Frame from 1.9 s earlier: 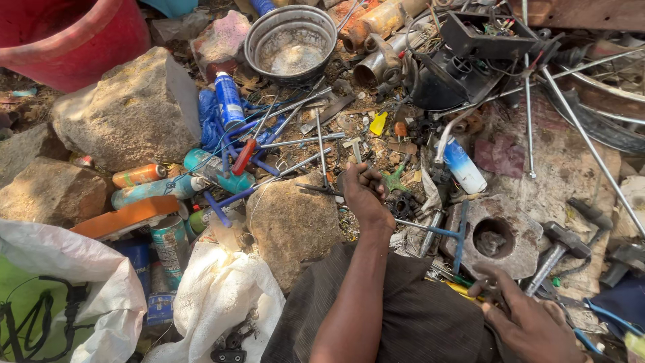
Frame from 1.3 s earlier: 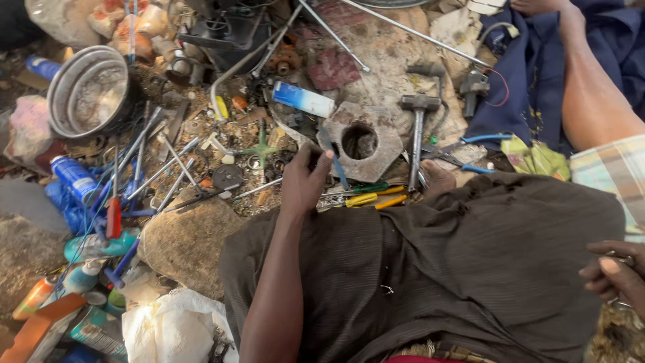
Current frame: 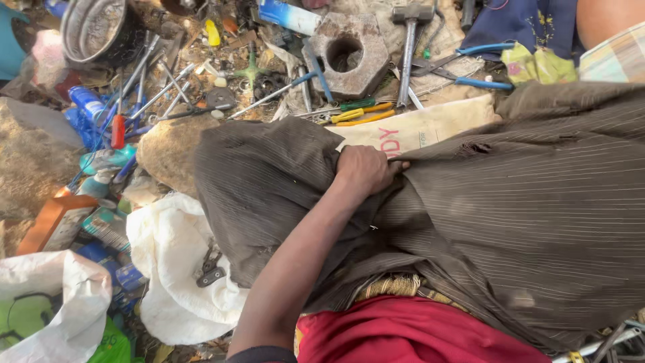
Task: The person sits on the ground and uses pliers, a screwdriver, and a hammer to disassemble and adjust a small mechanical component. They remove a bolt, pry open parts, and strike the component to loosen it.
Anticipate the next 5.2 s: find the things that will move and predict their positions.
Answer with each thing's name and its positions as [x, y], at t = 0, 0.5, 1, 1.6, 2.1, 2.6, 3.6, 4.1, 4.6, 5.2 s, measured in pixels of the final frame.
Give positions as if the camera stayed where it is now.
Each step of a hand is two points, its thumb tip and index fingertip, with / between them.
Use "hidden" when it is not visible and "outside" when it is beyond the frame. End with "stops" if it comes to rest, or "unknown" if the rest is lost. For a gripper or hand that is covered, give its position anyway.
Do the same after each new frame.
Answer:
blue T-handle socket wrench: [282, 91] [276, 91] [253, 69] [228, 62] stops
small dark mechanical component: [470, 10] [470, 10] [470, 10] outside outside [362, 66] [394, 46] hidden hidden [385, 73]
left hand: [406, 162]/[374, 169] [319, 84]/[312, 73] [263, 77]/[261, 75] [295, 74]/[284, 70] [352, 60]/[351, 66] [350, 53]/[364, 59] [390, 53]/[384, 48] [470, 145]/[462, 145] [411, 127]/[403, 128] [388, 55]/[388, 39]
right hand: [503, 148]/[498, 146] outside [495, 12]/outside [471, 16]/outside outside [368, 66]/[363, 52] [390, 63]/[388, 25] unknown

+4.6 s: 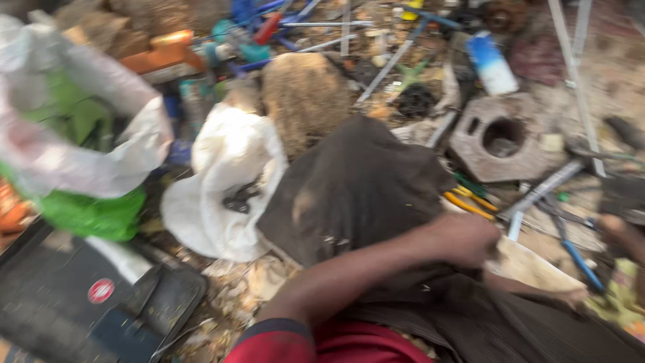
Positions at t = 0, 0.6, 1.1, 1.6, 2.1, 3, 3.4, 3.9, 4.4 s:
small dark mechanical component: hidden [519, 202] [527, 187] [507, 186] [494, 141] [500, 153] [503, 149] [507, 151] [506, 159]
blue-handled cutting pliers: [566, 230] [566, 230] [566, 230] [566, 230] [555, 240] outside [556, 198] [550, 194] [539, 198]
grey cable with white connector: hidden [520, 138] [539, 141] [524, 153] [485, 97] [531, 117] [537, 106] [548, 114] [547, 117]
left hand: [496, 258]/[486, 248] [544, 196]/[554, 179] [532, 204]/[575, 148] [528, 197]/[531, 185] [510, 123]/[508, 133] [526, 135]/[523, 123] [525, 137]/[528, 127] [535, 148]/[537, 138] [526, 150]/[526, 145]
right hand: [587, 218]/outside [527, 217]/[544, 186] [633, 201]/[618, 190] [618, 169]/[614, 159] [546, 276]/[561, 264] [644, 238]/outside [579, 243]/[598, 193] [573, 233]/[588, 193] [550, 238]/[568, 197]

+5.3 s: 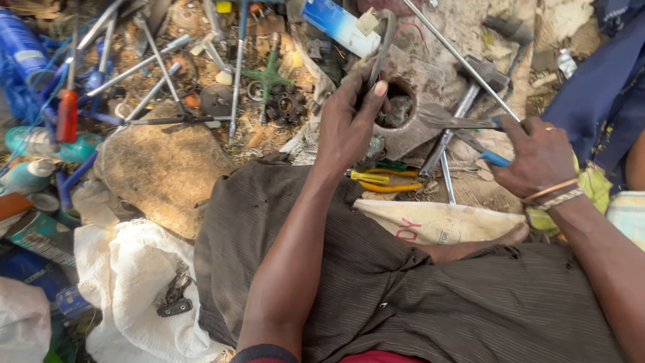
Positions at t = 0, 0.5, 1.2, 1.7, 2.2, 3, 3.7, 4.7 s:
small dark mechanical component: [375, 147] [375, 147] [375, 147] [348, 112] [309, 112] [329, 114] [331, 122] [293, 106]
blue-handled cutting pliers: [464, 129] [491, 127] [523, 125] [498, 138] stops
grey cable with white connector: [385, 42] outside hidden hidden hidden hidden hidden hidden
green-handled screwdriver: [383, 163] [383, 163] [383, 163] [383, 163] [383, 163] [418, 175] [342, 126] [356, 204]
left hand: [385, 88]/[383, 79] outside [318, 170]/[294, 154] [366, 132]/[341, 97] [284, 84]/[306, 80] [301, 92]/[321, 87] [299, 85]/[327, 90] [256, 90]/[277, 76]

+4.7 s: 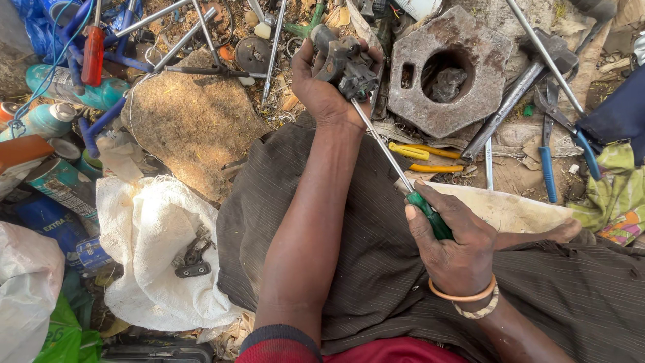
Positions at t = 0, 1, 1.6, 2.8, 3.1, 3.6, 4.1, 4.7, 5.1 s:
small dark mechanical component: [345, 66] [348, 56] [334, 60] [463, 164] [465, 166] [462, 164] [465, 170] [460, 161] [457, 170]
green-handled screwdriver: [403, 179] [404, 171] [399, 167] [512, 237] [518, 237] [518, 240] [512, 235] [518, 231] [513, 229]
left hand: [306, 43]/[331, 29] [327, 46]/[342, 13] [315, 55]/[325, 27] [456, 134]/[447, 156] [443, 140]/[451, 154] [441, 145]/[449, 154] [438, 151]/[450, 169] [433, 146]/[443, 159] [432, 155]/[440, 171]
right hand: [411, 209]/[421, 184] [415, 192]/[421, 171] [400, 182]/[398, 158] [515, 254]/[504, 247] [520, 257]/[514, 243] [520, 263]/[513, 245] [522, 246]/[506, 244] [523, 243]/[515, 227] [522, 242]/[514, 235]

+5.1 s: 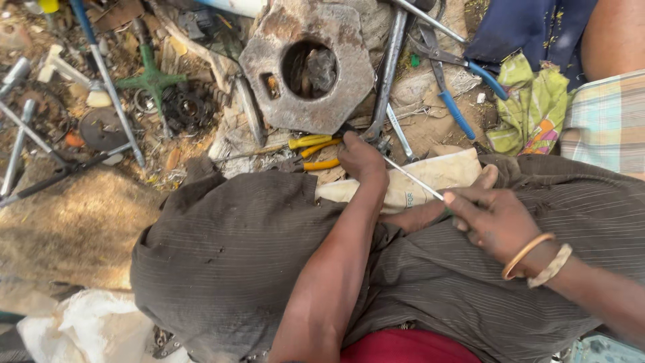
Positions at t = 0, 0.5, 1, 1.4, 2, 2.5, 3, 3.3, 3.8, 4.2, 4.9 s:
small dark mechanical component: [373, 142] [370, 137] [368, 137] [364, 128] [369, 126] [364, 121] stops
green-handled screwdriver: [433, 193] [436, 193] [431, 199] [431, 182] [439, 183] [442, 179] [440, 182] [443, 172] [448, 168] [447, 171] [448, 174]
left hand: [347, 133]/[364, 143] [342, 128]/[360, 136] [340, 127]/[359, 129] [339, 123]/[358, 125] [341, 122]/[358, 117] [342, 121]/[359, 116] [339, 120]/[357, 116] [339, 122]/[357, 117] [340, 121]/[359, 117] [341, 121]/[357, 116] [340, 117]/[354, 110]
right hand: [446, 200]/[441, 191] [452, 191]/[441, 197] [438, 219]/[437, 193] [454, 204]/[450, 175] [444, 198]/[447, 180] [453, 190]/[455, 168] [446, 188]/[452, 183] [455, 185]/[456, 176] [462, 187]/[463, 169] [484, 177]/[486, 169] [482, 193]/[486, 178]

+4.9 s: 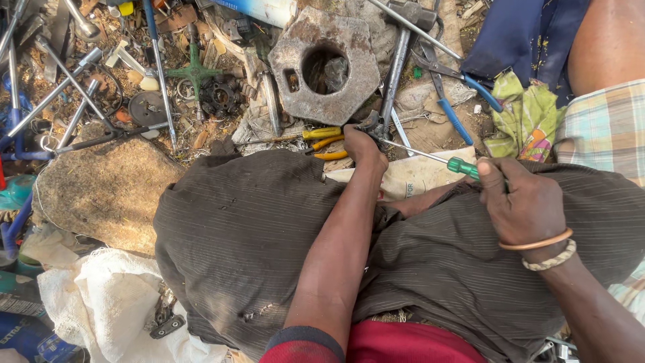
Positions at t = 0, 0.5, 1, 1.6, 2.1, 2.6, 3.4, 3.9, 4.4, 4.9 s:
small dark mechanical component: [371, 127] [385, 130] [388, 123] [382, 132] [385, 135] [374, 133] [378, 131] stops
green-handled screwdriver: [443, 160] [492, 161] [436, 111] [413, 125] [464, 175] [443, 182] [431, 183] [429, 183] [427, 183] [438, 170]
left hand: [351, 123]/[364, 119] [375, 107]/[383, 108] [369, 96]/[388, 99] [377, 112]/[379, 116] [375, 113]/[377, 112] [362, 115]/[366, 121] [363, 115]/[368, 123] [362, 114]/[367, 121] [362, 115]/[366, 120] [365, 115]/[372, 123]
right hand: [474, 175]/[479, 164] [527, 184]/[534, 168] [414, 132]/[422, 128] [397, 145]/[405, 135] [469, 198]/[479, 175] [452, 197]/[456, 181] [438, 195]/[443, 180] [436, 195]/[443, 181] [437, 206]/[433, 183] [448, 179]/[444, 171]

